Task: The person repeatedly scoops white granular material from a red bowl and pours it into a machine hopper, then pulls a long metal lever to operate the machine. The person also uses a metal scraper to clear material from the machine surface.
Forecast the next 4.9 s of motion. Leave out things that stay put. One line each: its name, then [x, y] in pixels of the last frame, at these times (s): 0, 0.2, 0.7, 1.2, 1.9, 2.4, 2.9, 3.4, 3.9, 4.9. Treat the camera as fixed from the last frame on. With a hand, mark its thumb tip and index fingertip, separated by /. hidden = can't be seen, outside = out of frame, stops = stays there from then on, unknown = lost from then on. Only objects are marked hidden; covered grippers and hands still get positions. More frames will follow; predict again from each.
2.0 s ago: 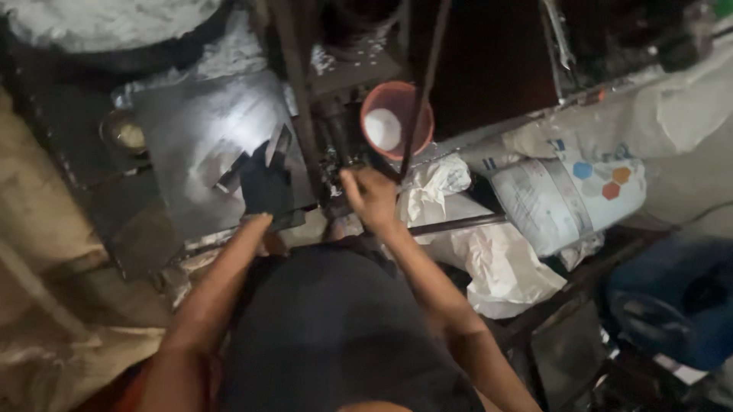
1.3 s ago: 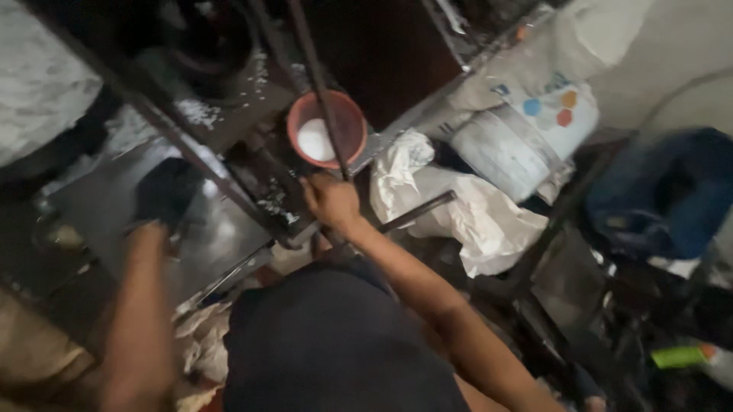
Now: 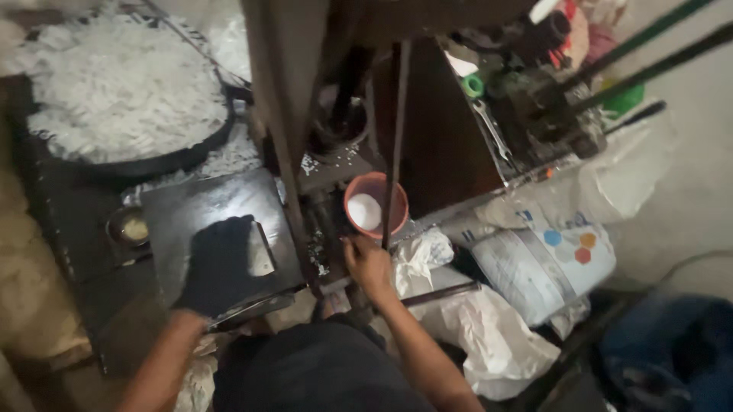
steel mold block: [259, 250] [261, 250] [254, 259] [224, 263] [226, 263] [222, 263] [224, 263] [216, 294] [212, 262] [220, 261]
white molded plastic piece: hidden hidden hidden hidden [242, 272] [250, 232] [161, 132] hidden hidden hidden
left hand: [271, 281]/[247, 222] [267, 265]/[256, 228] [252, 279]/[250, 244] [216, 243]/[206, 232] [212, 241]/[204, 235] [211, 295]/[185, 269] [231, 298]/[178, 263] [223, 275]/[187, 255] [222, 278]/[195, 264] [297, 202]/[288, 195]
right hand: [347, 241]/[350, 239] [346, 240]/[350, 240] [347, 246]/[352, 233] [254, 275]/[254, 278] [256, 276]/[254, 278] [253, 218]/[249, 221] [161, 124]/[158, 128] [247, 291]/[206, 272] [226, 249]/[209, 243] [344, 239]/[350, 242]

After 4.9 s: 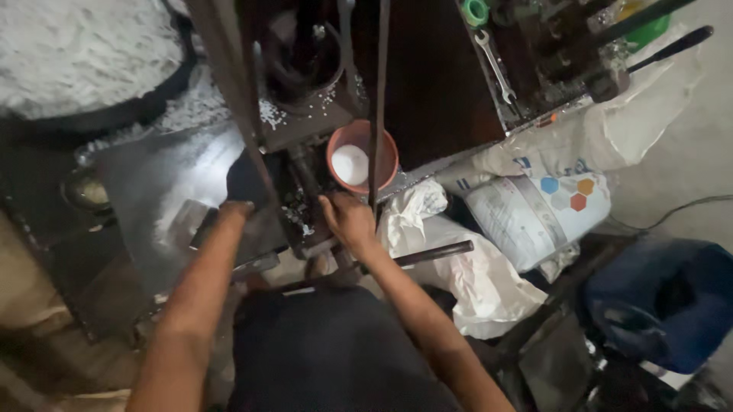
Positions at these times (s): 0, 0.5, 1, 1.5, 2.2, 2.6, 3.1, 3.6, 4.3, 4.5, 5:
steel mold block: [191, 225] [191, 225] [188, 217] [205, 199] [241, 127] [256, 132] [280, 146] stops
flat steel mold plate: hidden [241, 199] [225, 226] hidden hidden hidden hidden hidden hidden hidden hidden
metal vise crossbar handle: [361, 269] [361, 269] [361, 269] [361, 269] [361, 269] [361, 269] [361, 269] [345, 270] [354, 275] [349, 272] [359, 260]
left hand: [271, 158]/[260, 151] [243, 221]/[231, 209] [163, 239]/[155, 226] [213, 224]/[179, 198] [249, 142]/[228, 124] [263, 136]/[255, 122] [206, 203]/[211, 195] [228, 312]/[226, 302] [276, 303]/[266, 295] [289, 300]/[280, 293] [272, 246]/[276, 227]
right hand: [321, 199]/[329, 201] [291, 241]/[289, 234] [209, 228]/[233, 204] [268, 233]/[264, 231] [319, 183]/[326, 183] [318, 184]/[325, 188] [337, 238]/[340, 229] [352, 267]/[354, 268] [476, 192]/[465, 201] [455, 193]/[457, 209] [454, 187]/[455, 196]

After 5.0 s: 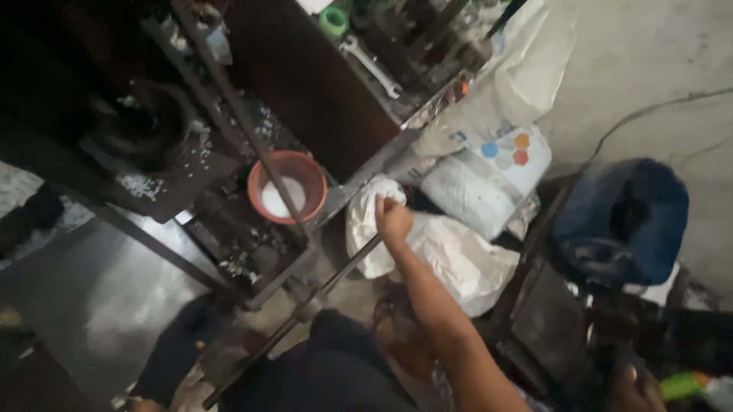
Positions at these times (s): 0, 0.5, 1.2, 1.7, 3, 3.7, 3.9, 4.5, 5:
black-handled control lever: outside outside outside outside outside [497, 37] [496, 34] [502, 40] [502, 11]
left hand: [209, 331]/[208, 309] [217, 280]/[218, 266] [223, 281]/[226, 272] [226, 277]/[236, 272] [225, 283]/[236, 281] [219, 281]/[226, 276] [222, 282]/[224, 276] [220, 279]/[223, 274] [222, 281]/[231, 279]
right hand: [378, 196]/[385, 203] outside outside outside outside [505, 20]/[510, 38] [509, 16]/[511, 35] [513, 12]/[513, 35] [423, 84]/[432, 70]

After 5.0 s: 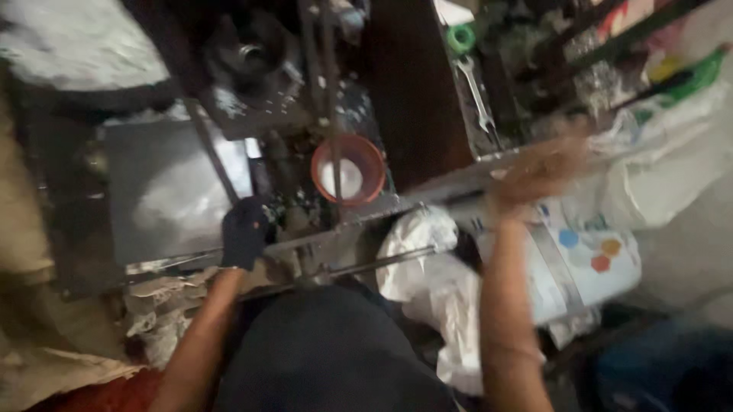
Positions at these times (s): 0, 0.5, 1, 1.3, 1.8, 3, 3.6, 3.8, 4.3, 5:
black-handled control lever: [664, 86] [664, 86] [664, 86] [664, 86] [664, 86] [664, 86] [664, 86] [664, 86] [701, 72] [636, 68]
handful of white granules: hidden hidden [344, 188] [348, 169] [379, 168] [279, 6] [258, 66] [258, 66] [258, 66] hidden
left hand: [258, 207]/[266, 211] [267, 210]/[268, 204] [271, 206]/[274, 195] [268, 205]/[272, 198] [263, 209]/[272, 214] [266, 204]/[274, 205] [268, 204]/[276, 203] [268, 209]/[277, 205] [263, 211]/[270, 208] [255, 213]/[257, 209]
right hand: [523, 130]/[541, 121] [340, 181]/[343, 165] [329, 185]/[333, 190] [348, 157]/[344, 166] [382, 146]/[383, 156] outside [385, 125]/[377, 126] [363, 179]/[361, 166] [719, 18]/[730, 14] [647, 5]/[644, 29]

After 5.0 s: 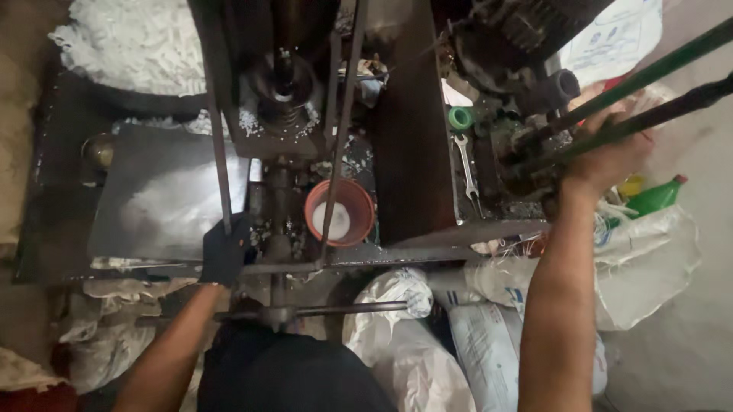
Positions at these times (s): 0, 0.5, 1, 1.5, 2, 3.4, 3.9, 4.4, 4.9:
steel mold block: [260, 171] [260, 171] [260, 171] [260, 171] [260, 171] hidden [157, 168] [138, 179] [139, 183]
metal vise crossbar handle: [276, 314] [282, 325] [290, 322] [276, 298] [293, 321] [296, 314] stops
black-handled control lever: [601, 160] [615, 183] stops
left hand: [247, 220]/[250, 218] [211, 322]/[212, 304] [198, 327]/[193, 320] [204, 300]/[202, 297] [167, 240]/[180, 234] [265, 169]/[261, 147] [167, 177]/[142, 154] [140, 187]/[123, 176] [123, 195]/[115, 185]
right hand: [606, 108]/[604, 127] [508, 261]/[527, 250] [428, 296]/[416, 307] [366, 288]/[344, 308] [143, 308]/[160, 300] [309, 178]/[304, 172] [230, 190]/[231, 191] [294, 207]/[286, 206] [107, 225]/[114, 209]

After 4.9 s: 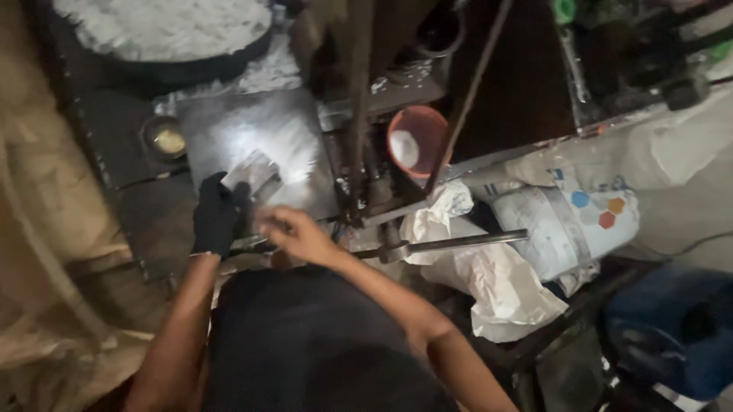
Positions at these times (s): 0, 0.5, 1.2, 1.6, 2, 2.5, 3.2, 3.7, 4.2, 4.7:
steel mold block: [252, 175] [250, 172] [259, 178] [259, 178] [274, 177] [269, 191] [310, 162] [307, 181] [290, 181] [260, 171]
flat steel mold plate: hidden hidden [307, 166] [307, 114] hidden hidden hidden hidden hidden hidden
thin metal scraper tool: [155, 177] [234, 245] [163, 178] stops
left hand: [243, 192]/[222, 182] [208, 248]/[209, 241] [309, 174]/[297, 165] [335, 133]/[330, 125] [294, 140]/[286, 141] [268, 193]/[258, 175] [314, 207]/[287, 128] [306, 191]/[300, 160] [286, 211]/[280, 148] [256, 157]/[246, 147]
right hand: [266, 229]/[261, 211] [241, 198]/[277, 153] [367, 201]/[369, 195] [394, 178]/[395, 175] [398, 180]/[401, 178] [392, 177]/[395, 175] [382, 179]/[384, 174] [386, 182]/[388, 179] [385, 188]/[387, 182] [268, 182]/[272, 193]

